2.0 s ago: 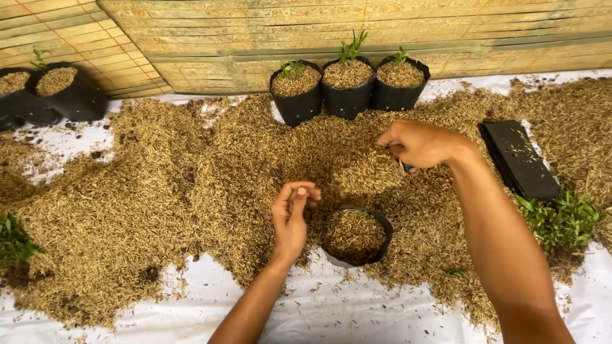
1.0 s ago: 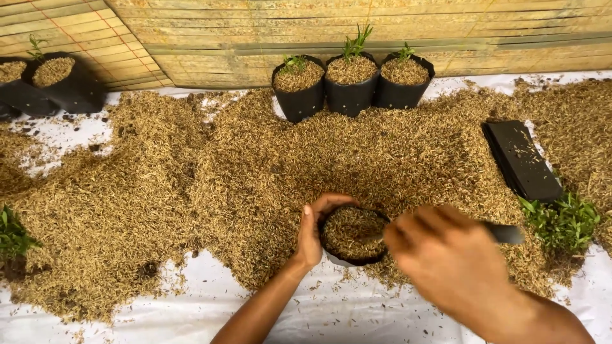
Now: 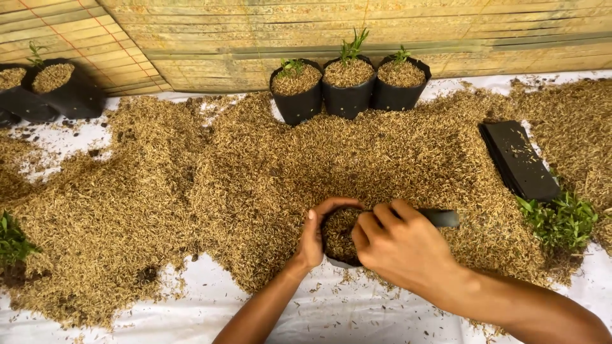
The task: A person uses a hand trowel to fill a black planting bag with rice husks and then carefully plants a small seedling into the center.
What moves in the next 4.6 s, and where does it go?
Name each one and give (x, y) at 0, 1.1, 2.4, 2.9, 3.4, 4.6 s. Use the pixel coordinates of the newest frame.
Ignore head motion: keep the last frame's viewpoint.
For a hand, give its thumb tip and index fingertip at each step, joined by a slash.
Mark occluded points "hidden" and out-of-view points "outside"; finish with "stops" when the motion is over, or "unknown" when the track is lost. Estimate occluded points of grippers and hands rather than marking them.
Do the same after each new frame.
black hand trowel: (402, 224) (408, 234) (378, 180) (385, 172) stops
small green seedling: hidden hidden hidden hidden (502, 205) (429, 217)
small bunch of green seedlings: hidden hidden hidden hidden (511, 211) (513, 233)
left hand: (314, 215)/(356, 208) (366, 170)/(399, 210) (358, 239)/(354, 237) (360, 243)/(353, 241) (466, 273)/(477, 264) (445, 231)/(453, 219)
right hand: (369, 225)/(376, 228) (374, 244)/(385, 251) (379, 178)/(380, 176) (556, 231)/(557, 227) (517, 231)/(507, 229) (514, 225)/(517, 218)

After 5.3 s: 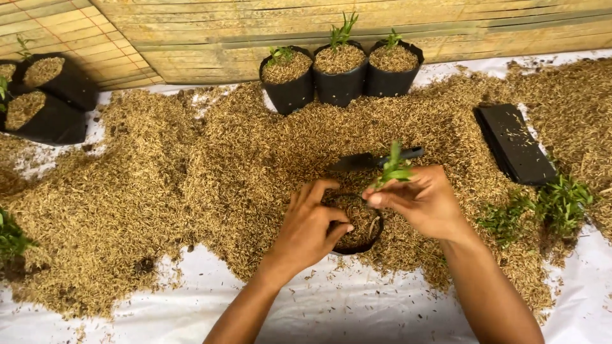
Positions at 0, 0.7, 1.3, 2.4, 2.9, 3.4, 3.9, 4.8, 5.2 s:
black hand trowel: (377, 161) (377, 161) (377, 161) (377, 161) (377, 161) (377, 161) (377, 161) (349, 156) (370, 153)
small green seedling: (392, 170) (364, 219) (350, 211) (347, 213) (359, 216) (359, 219) (363, 223) stops
left hand: (343, 229)/(345, 228) (340, 234)/(338, 217) (338, 218)/(339, 213) (342, 222)/(340, 215) (341, 230)/(341, 209) (334, 227)/(338, 221) (331, 232)/(337, 222) (303, 210)/(300, 188) (318, 192)/(322, 170)
right hand: (376, 201)/(373, 195) (351, 220)/(343, 219) (354, 224)/(355, 216) (337, 242)/(348, 220) (345, 243)/(344, 207) (359, 226)/(354, 224) (385, 190)/(372, 188) (359, 157)/(354, 154) (398, 158)/(385, 155)

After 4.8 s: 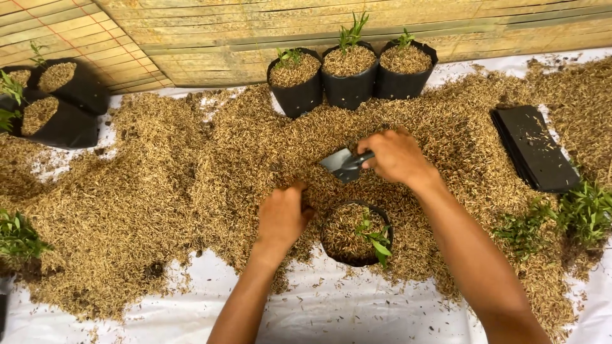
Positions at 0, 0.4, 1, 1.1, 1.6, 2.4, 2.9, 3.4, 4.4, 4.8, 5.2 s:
black hand trowel: (358, 161) (380, 159) (416, 192) (430, 194) (424, 224) (406, 176) (374, 187) (371, 208) (375, 250) (404, 203) (357, 198)
small green seedling: (373, 236) (373, 236) (363, 244) (359, 244) (364, 252) (364, 252) (364, 252) (364, 252) (348, 211) (357, 231) (360, 239)
left hand: (310, 217)/(308, 194) (326, 200)/(330, 178) (365, 244)/(365, 231) (362, 242)/(362, 235) (342, 235)/(339, 226) (347, 279)/(339, 191) (295, 232)/(342, 191) (369, 257)/(349, 222) (349, 221)/(351, 216) (353, 238)/(348, 228) (355, 237)/(351, 232)
right hand: (368, 163)/(363, 159) (408, 166)/(395, 161) (432, 188)/(430, 180) (450, 181)/(445, 181) (453, 205)/(439, 210) (434, 193)/(422, 181) (362, 203)/(353, 195) (360, 213)/(355, 214) (371, 255)/(369, 241) (400, 208)/(387, 203) (353, 203)/(342, 204)

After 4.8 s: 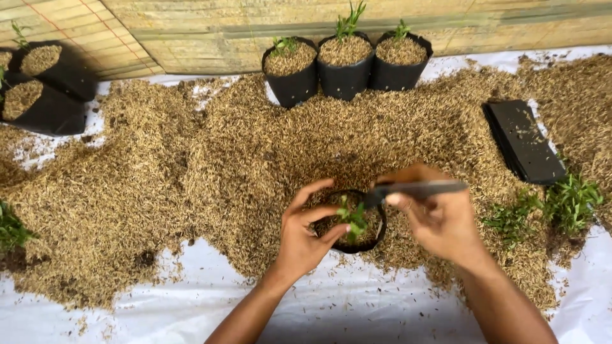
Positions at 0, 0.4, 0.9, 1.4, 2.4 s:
black hand trowel: (400, 191) (354, 185) (386, 179) (410, 170) (371, 176)
left hand: (348, 227)/(344, 217) (351, 226)/(346, 221) (347, 222)/(344, 217) (347, 222)/(341, 223) (367, 250)/(330, 194)
right hand: (396, 197)/(383, 191) (350, 191)/(338, 192) (381, 188)/(369, 182) (401, 189)/(390, 178) (373, 255)/(361, 190)

